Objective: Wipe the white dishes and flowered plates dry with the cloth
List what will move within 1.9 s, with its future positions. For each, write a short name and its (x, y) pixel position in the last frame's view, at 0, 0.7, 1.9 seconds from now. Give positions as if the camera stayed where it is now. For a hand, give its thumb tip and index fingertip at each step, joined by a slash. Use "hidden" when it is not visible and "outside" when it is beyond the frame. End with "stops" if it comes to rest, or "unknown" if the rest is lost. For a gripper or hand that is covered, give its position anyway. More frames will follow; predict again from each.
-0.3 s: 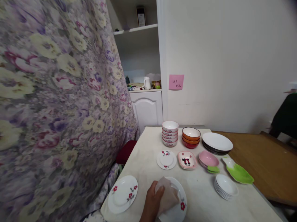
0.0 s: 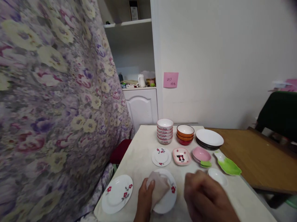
white plate with red flowers: (163, 192) (169, 196) (171, 193)
left hand: (153, 180)/(154, 179) (160, 181)/(160, 183) (159, 182)/(160, 185)
right hand: (187, 189)/(184, 191) (173, 195)/(169, 199) (173, 195)/(168, 188)

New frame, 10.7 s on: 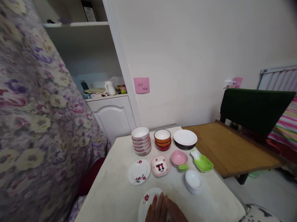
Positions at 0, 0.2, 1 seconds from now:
beige wiping cloth: (160, 202) (159, 198) (145, 212)
left hand: (162, 216)/(167, 198) (155, 204)/(157, 189) (145, 210)/(146, 208)

